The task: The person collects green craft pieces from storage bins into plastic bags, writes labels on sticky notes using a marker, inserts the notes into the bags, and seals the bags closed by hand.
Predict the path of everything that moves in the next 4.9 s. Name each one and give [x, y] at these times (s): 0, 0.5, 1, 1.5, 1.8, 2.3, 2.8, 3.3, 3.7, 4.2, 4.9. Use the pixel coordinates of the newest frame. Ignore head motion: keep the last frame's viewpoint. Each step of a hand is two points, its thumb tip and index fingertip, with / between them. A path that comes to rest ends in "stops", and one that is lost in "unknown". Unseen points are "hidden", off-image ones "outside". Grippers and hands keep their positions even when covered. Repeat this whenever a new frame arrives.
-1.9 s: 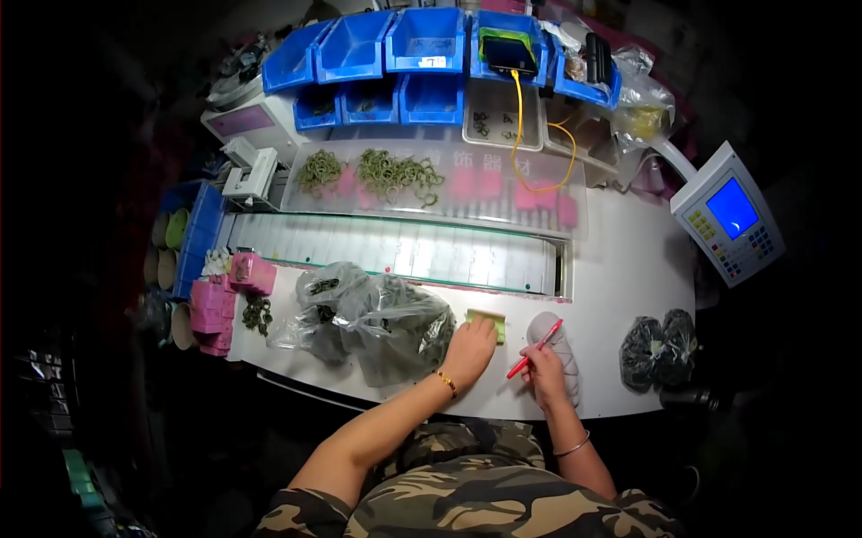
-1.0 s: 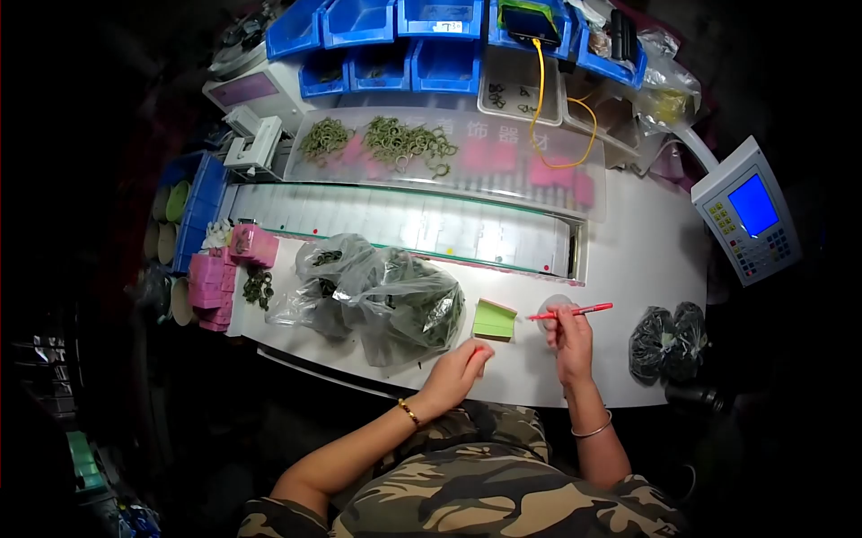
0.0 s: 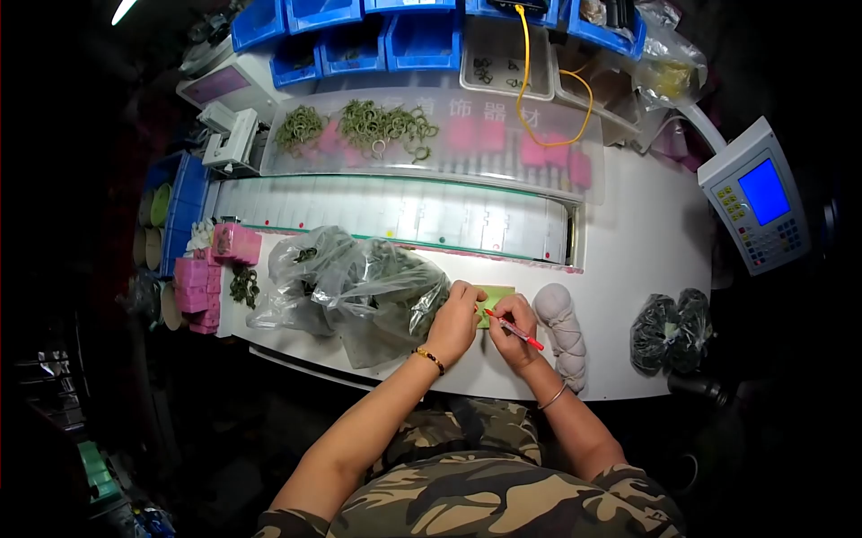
red marker: [515, 330] [518, 332] [516, 331] [511, 331] [516, 333] [516, 334] [520, 334] [536, 337] stops
right hand: [495, 317]/[501, 314] [498, 318]/[504, 316] [495, 316]/[503, 316] [493, 315]/[501, 316] [495, 316]/[504, 318] [498, 315]/[506, 318] [501, 315]/[509, 318] [517, 315]/[525, 316] stops

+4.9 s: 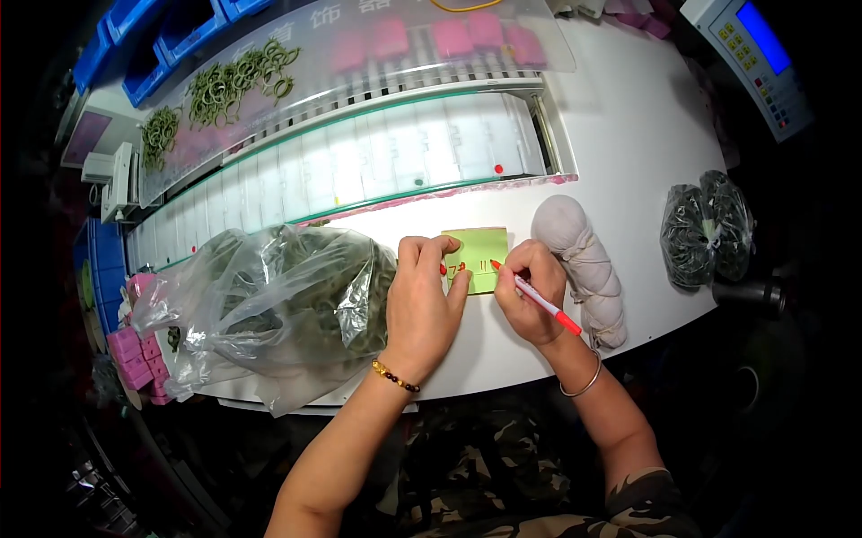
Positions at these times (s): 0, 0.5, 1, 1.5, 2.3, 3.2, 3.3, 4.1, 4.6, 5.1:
red marker: [536, 297] [533, 299] [499, 281] [481, 273] [483, 274] [488, 277] [486, 274] [493, 277] [510, 281] [505, 281]
green sticky note pad: [475, 260] [475, 260] [462, 252] [457, 252] [457, 251] [458, 253] [459, 253] [468, 260] stops
right hand: [501, 272]/[514, 271] [502, 275]/[514, 276] [467, 262]/[480, 261] [463, 258]/[478, 257] [465, 259]/[478, 256] [470, 257]/[481, 256] [471, 256]/[482, 255] [486, 254]/[498, 252] stops

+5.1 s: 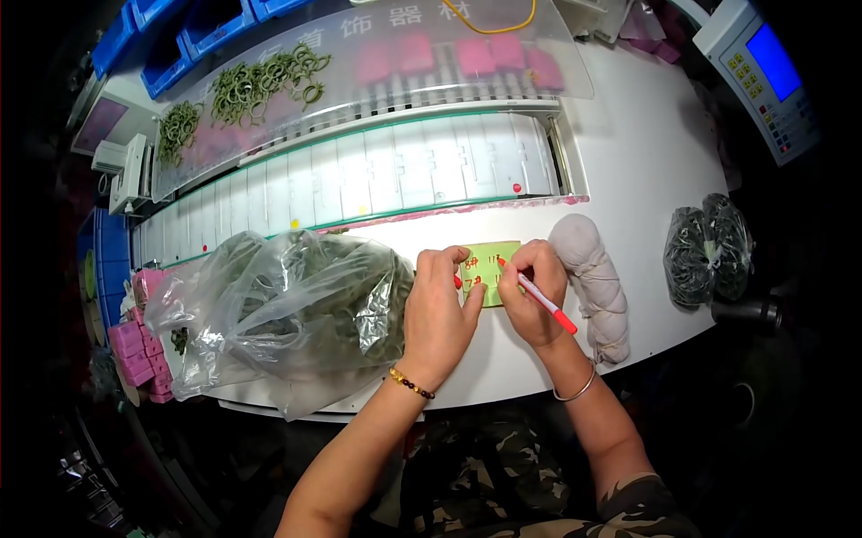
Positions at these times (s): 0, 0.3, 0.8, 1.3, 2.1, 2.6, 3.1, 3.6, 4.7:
red marker: [537, 295] [540, 298] [570, 326] [579, 371] [583, 410] [553, 300] [548, 264] stops
red marker cap: [458, 282] [458, 281] [444, 299] [471, 324] [538, 369] [546, 258] [542, 243] stops
green sticky note pad: [486, 273] [487, 274] [495, 273] [495, 273] [495, 273] [506, 279] [502, 288] [497, 291] [512, 294]
left hand: [476, 287]/[463, 255] [476, 287]/[463, 257] [463, 310]/[448, 271] [449, 313]/[466, 306] [533, 355]/[543, 358] [486, 292]/[501, 267] [488, 290]/[482, 281] [485, 288]/[472, 286] [504, 292]/[512, 277]
right hand: [508, 267]/[521, 268] [507, 271]/[519, 270] [558, 317]/[548, 306] [573, 359]/[555, 354] [562, 388]/[553, 377] [562, 303]/[550, 282] [523, 303]/[528, 277] [516, 283]/[524, 275] [518, 288]/[520, 283]

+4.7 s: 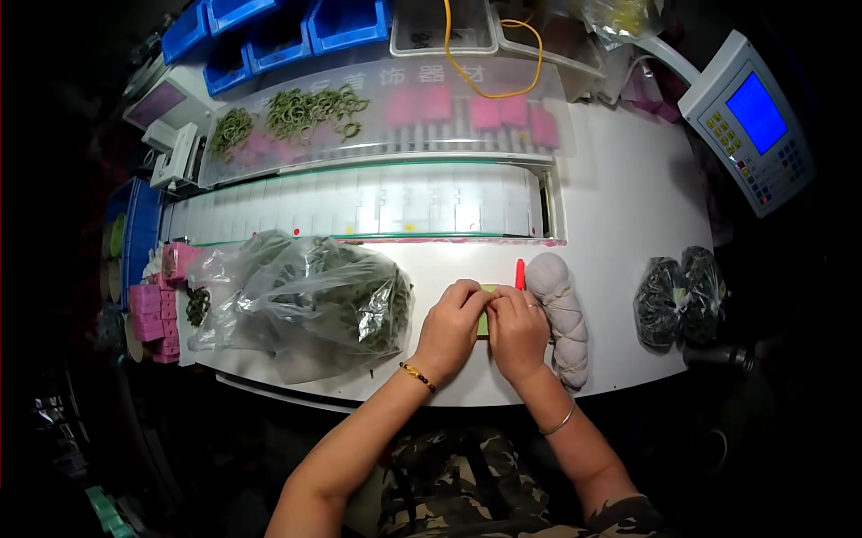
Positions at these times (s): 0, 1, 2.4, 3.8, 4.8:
green sticky note pad: [485, 311] [472, 310] [412, 324] [470, 310] [466, 321]
green paper label strip: hidden [455, 319] [339, 330] [351, 324] [351, 324]
left hand: [480, 309]/[487, 297] [443, 350]/[448, 339] [327, 357]/[320, 349] [460, 309]/[466, 289] [453, 312]/[448, 293]
right hand: [492, 308]/[494, 304] [508, 324]/[498, 304] [351, 349]/[353, 336] [478, 321]/[483, 303] [462, 328]/[464, 295]

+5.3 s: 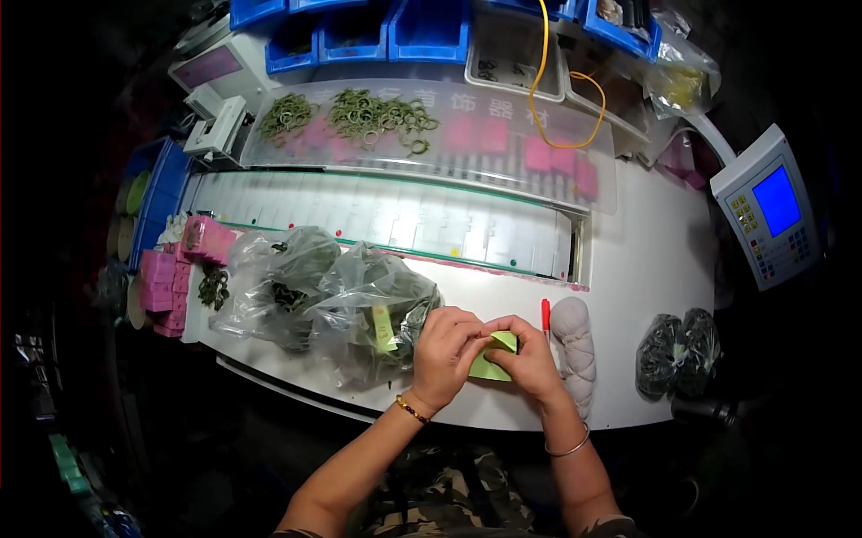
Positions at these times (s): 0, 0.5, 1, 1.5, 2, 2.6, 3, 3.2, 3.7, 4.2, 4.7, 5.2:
green sticky note pad: [494, 356] [487, 339] [502, 339] stops
green paper label strip: [498, 338] [345, 291] [313, 279] [289, 269] stops
clear plastic bag of green pieces: [379, 316] [379, 316] [379, 316] [379, 316] [375, 310] [372, 339] [378, 336] [393, 348] [389, 375] [402, 362] [407, 348] [412, 350]
left hand: [483, 338]/[481, 331] [274, 337]/[264, 339] [245, 290]/[238, 284] [250, 302]/[227, 299] [360, 356]/[352, 351] [290, 365]/[257, 355] [276, 336]/[277, 335] [307, 369]/[299, 348] [407, 365]/[421, 365] [404, 321]/[419, 362] [386, 313]/[406, 322] [379, 364]/[383, 355]
right hand: [490, 353]/[487, 331] [493, 336]/[501, 303] [332, 303]/[328, 275] [372, 308]/[378, 278] [359, 302]/[365, 291] [408, 389]/[388, 365] [450, 362]/[447, 351] [455, 354]/[445, 350] [365, 381]/[371, 367] [412, 368]/[418, 357] [397, 374]/[400, 357] [402, 361]/[409, 355]

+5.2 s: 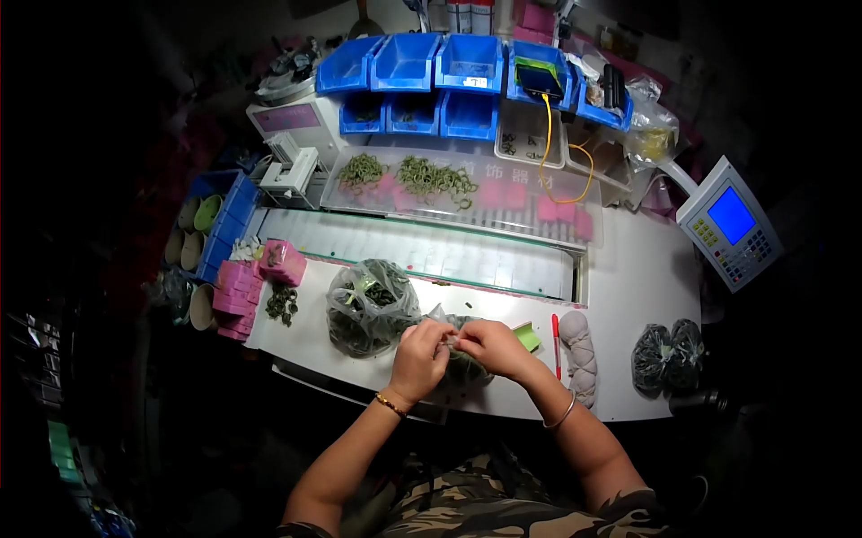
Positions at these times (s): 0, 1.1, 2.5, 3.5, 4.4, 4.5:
left hand: [444, 344]/[449, 334] [426, 334]/[420, 339] [445, 340]/[444, 340] [447, 344]/[443, 343] [438, 354]/[431, 356] [436, 358]/[431, 360]
right hand: [457, 345]/[462, 343] [481, 336]/[486, 333] [450, 341]/[457, 341] [457, 346]/[460, 341] [466, 336]/[470, 336] [467, 337]/[471, 337]

